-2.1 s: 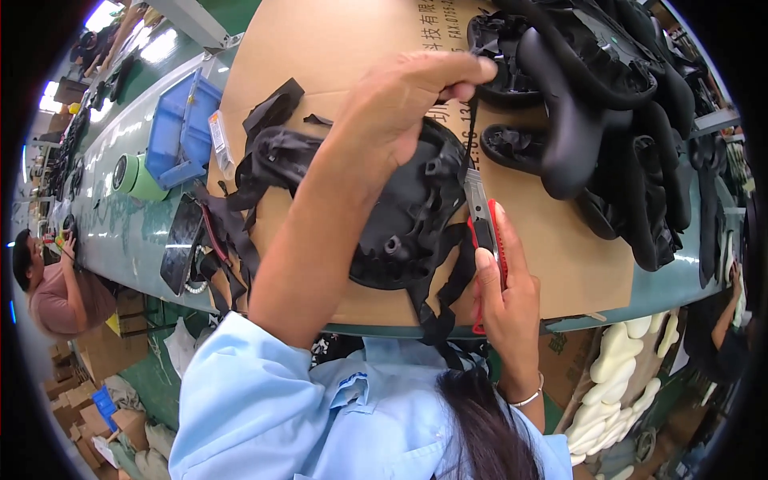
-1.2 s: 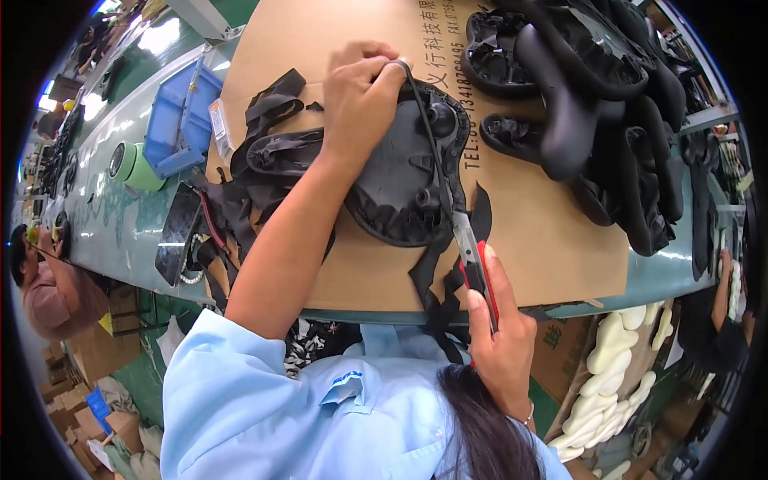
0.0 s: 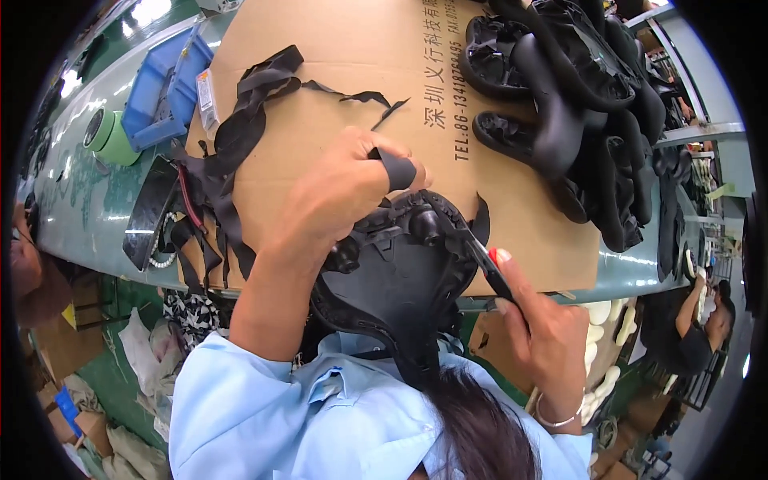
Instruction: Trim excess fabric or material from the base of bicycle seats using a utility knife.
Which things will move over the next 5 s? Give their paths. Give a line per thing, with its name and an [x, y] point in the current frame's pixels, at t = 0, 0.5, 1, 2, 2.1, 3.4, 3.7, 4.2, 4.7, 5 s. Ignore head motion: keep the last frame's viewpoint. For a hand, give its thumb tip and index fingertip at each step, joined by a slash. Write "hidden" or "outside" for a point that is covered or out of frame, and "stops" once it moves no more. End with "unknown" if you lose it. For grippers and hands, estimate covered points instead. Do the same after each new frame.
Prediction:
red utility knife: [496, 276] [505, 242] [585, 255] [589, 259] [565, 269] [480, 260] [483, 236] [493, 319] [502, 320] [473, 296]
black bicycle seat: [394, 282] [400, 271] outside outside outside hidden hidden hidden hidden hidden
black bicycle seat with green sticker: [584, 58] [584, 58] [584, 58] [506, 83] [423, 161] [399, 185] [400, 185] [407, 202] [410, 207] [409, 200]
black fabric strip: [394, 168] [322, 164] [274, 30] hidden hidden hidden hidden hidden hidden hidden
black fabric strip: hidden hidden hidden hidden hidden hidden hidden [449, 244] [426, 274] [420, 263]
left hand: [424, 181]/[405, 192] [318, 144]/[300, 98] outside [491, 29]/[466, 4] [407, 98]/[413, 59] [430, 214]/[416, 217] [430, 224]/[416, 224] [422, 191]/[420, 188] [412, 265]/[410, 248] [414, 244]/[406, 234]
right hand: [515, 311]/[506, 259] [461, 279]/[530, 226] [570, 258]/[587, 232] [574, 253]/[574, 245] [556, 269]/[559, 250] [487, 278]/[495, 230] [486, 263]/[484, 218] [495, 350]/[503, 302] [499, 336]/[527, 299] [478, 315]/[464, 283]

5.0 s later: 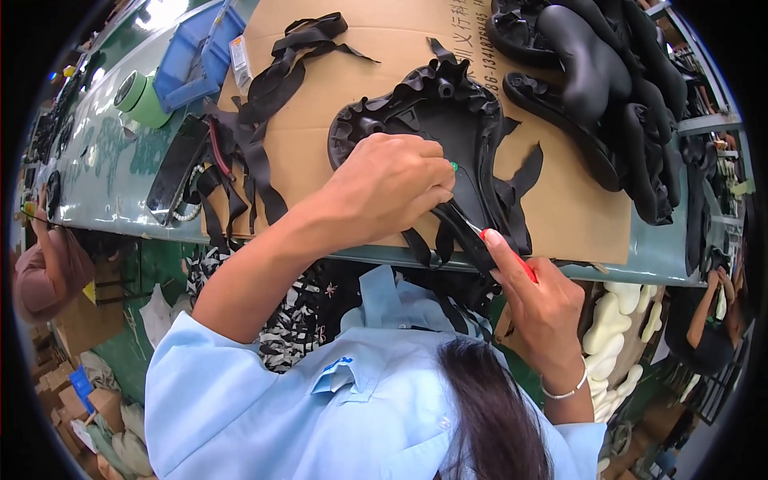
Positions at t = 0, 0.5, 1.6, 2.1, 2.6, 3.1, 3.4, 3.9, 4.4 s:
red utility knife: [504, 254] [561, 257] [499, 225] [542, 178] [512, 235] [516, 257] [523, 222] [511, 179] [505, 223]
black bicycle seat with green sticker: [438, 156] [434, 159] [430, 174] [408, 166] [415, 167] [415, 161] [424, 136] [424, 117] [507, 62]
black fabric strip: [450, 216] [491, 216] hidden [465, 81] stops
black fabric strip: hidden hidden hidden hidden hidden hidden [482, 198] [479, 112] [470, 94]
left hand: [444, 194]/[435, 186] [476, 198]/[467, 192] [437, 74]/[442, 64] [485, 212]/[457, 200] [472, 205]/[459, 216] [445, 191]/[435, 213] [465, 172]/[455, 176] [497, 68]/[486, 79] outside
right hand: [509, 279]/[496, 237] [558, 277]/[574, 229] [493, 238]/[492, 220] [531, 200]/[531, 180] [528, 277]/[526, 225] [521, 299]/[526, 240] [535, 257]/[539, 202] [514, 206]/[520, 157] [512, 244]/[519, 193]

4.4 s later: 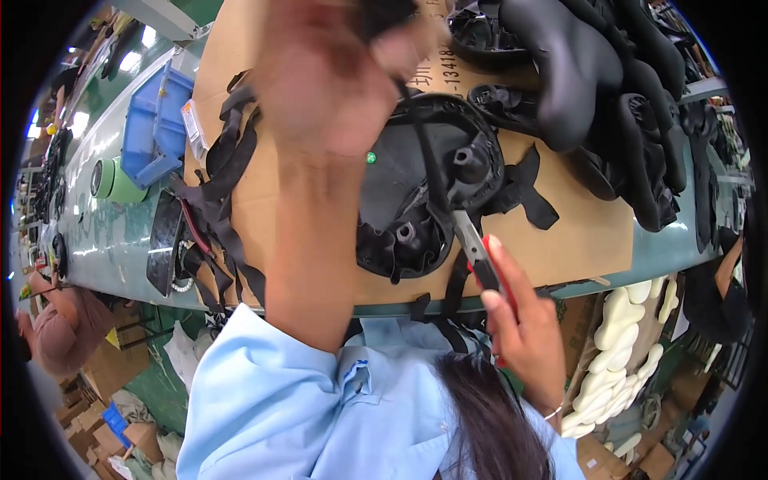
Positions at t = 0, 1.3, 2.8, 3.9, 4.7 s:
red utility knife: [482, 266] [529, 208] [525, 310] [605, 247] [464, 312]
black bicycle seat with green sticker: [402, 180] [432, 287] [436, 312] outside hidden
black bicycle seat: [566, 66] [566, 66] [566, 66] [566, 66] [407, 189]
black fabric strip: [422, 138] [396, 200] [200, 179] [279, 167] [279, 167]
left hand: outside/[445, 24] [376, 197]/[372, 202] [48, 169]/[73, 192] outside [330, 144]/[346, 133]
right hand: [492, 288]/[496, 232] [559, 223]/[534, 176] [528, 352]/[538, 300] [593, 241]/[603, 220] [483, 313]/[492, 297]

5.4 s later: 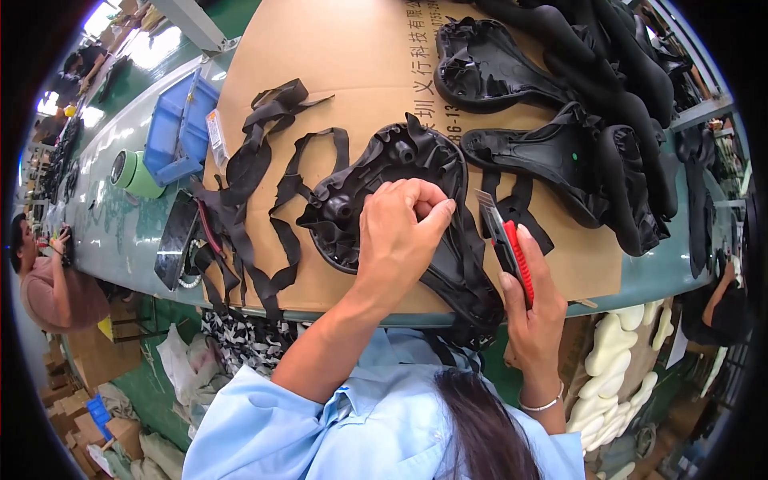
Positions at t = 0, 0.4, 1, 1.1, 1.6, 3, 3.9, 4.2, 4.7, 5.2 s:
red utility knife: [508, 250] [479, 261] [503, 280] [496, 277] [536, 290] [460, 319] [464, 167] [501, 277] [481, 332] [468, 231]
black bicycle seat: [414, 216] [409, 221] [407, 199] [404, 193] [418, 207] [410, 233] [367, 233] [374, 232] [377, 236] [345, 219]
black fabric strip: hidden hidden hidden hidden hidden [453, 235] [438, 181] stops
left hand: [448, 208]/[435, 210] [441, 212]/[430, 215] [461, 246]/[443, 240] [467, 264]/[445, 255] [427, 332]/[452, 302] [466, 229]/[457, 225] [426, 265]/[401, 256] [447, 264]/[430, 267] [412, 251]/[404, 271] [453, 120]/[443, 144]
right hand: [508, 273]/[524, 229] [495, 279]/[491, 233] [529, 326]/[516, 278] [518, 326]/[510, 277] [524, 309]/[536, 283] [460, 331]/[469, 281] [457, 199]/[462, 177] [512, 297]/[518, 253] [486, 352]/[493, 309] [486, 260]/[483, 212]

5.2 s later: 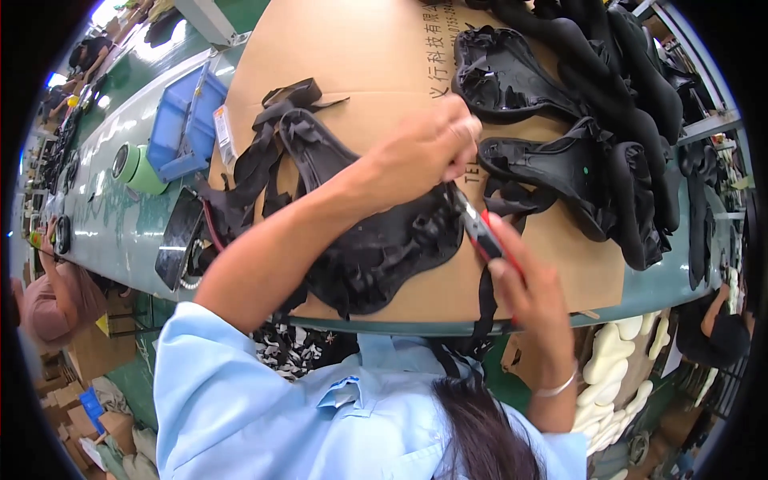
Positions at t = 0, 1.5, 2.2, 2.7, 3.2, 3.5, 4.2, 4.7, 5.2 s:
red utility knife: [486, 240] [484, 319] [496, 286] [516, 259] [507, 297] [499, 303] [511, 294] [589, 270] [579, 193]
black bicycle seat: [366, 222] [390, 219] [390, 310] [360, 289] [405, 308] [386, 311] [383, 321] outside outside
black bicycle seat: [506, 79] [506, 79] [506, 79] [506, 79] [506, 79] [506, 79] [506, 79] [506, 79] [524, 92]
black fabric strip: [454, 190] [433, 160] [416, 205] [455, 346] [302, 174] [417, 266] [378, 229] [405, 148] [402, 60]
left hand: [484, 129]/[472, 153] [434, 133]/[409, 152] [435, 120]/[396, 161] [459, 351]/[425, 332] [120, 139]/[177, 169] [437, 264]/[410, 236] [393, 270]/[384, 230] [377, 145]/[409, 140] [504, 74]/[472, 70]
right hand: [502, 270]/[502, 222] [483, 331]/[497, 288] [504, 312]/[498, 264] [535, 281]/[520, 236] [514, 335]/[510, 286] [509, 340]/[511, 286] [490, 317]/[506, 288] [574, 273]/[584, 258] [562, 196]/[564, 184]

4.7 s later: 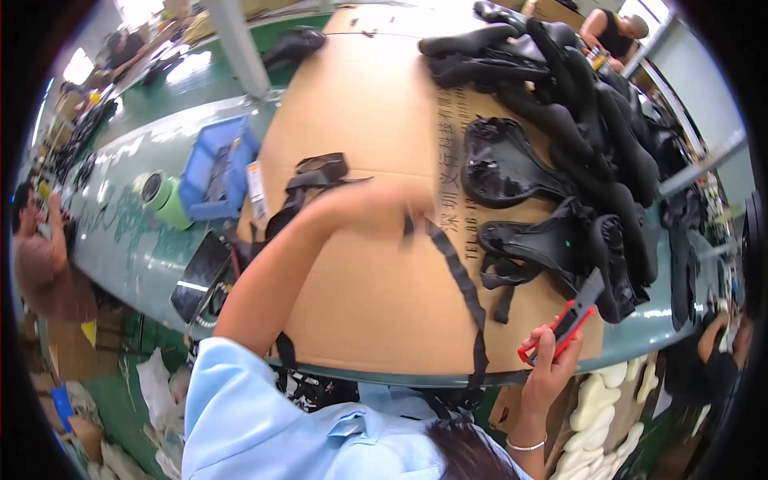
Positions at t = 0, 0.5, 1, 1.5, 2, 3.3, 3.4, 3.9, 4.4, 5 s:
red utility knife: [564, 326] [556, 263] [543, 298] [521, 283] [480, 258] [479, 325] [478, 350] [467, 309] [491, 340] [482, 401]
black bicycle seat: [509, 166] [514, 175] [388, 239] [373, 310] [422, 281] [421, 306] [422, 307] [412, 298] [417, 299] [417, 310]
black fabric strip: [410, 228] [410, 144] [290, 226] [294, 256] [342, 319] hidden hidden hidden hidden hidden
left hand: [387, 224]/[414, 220] [496, 159]/[469, 153] [333, 217]/[349, 184] [347, 264]/[358, 244] [349, 421]/[366, 408] [450, 298]/[442, 300] [449, 296]/[442, 300] [445, 300]/[431, 309] [442, 329]/[431, 326] [455, 311]/[450, 310]
right hand: [550, 331]/[559, 317] [541, 266]/[543, 255] [526, 303]/[534, 286] [508, 296]/[521, 277] [488, 283]/[499, 254] [486, 356]/[484, 316] [485, 365]/[479, 328] [455, 337]/[494, 281] [496, 352]/[498, 314] [488, 426]/[493, 389]

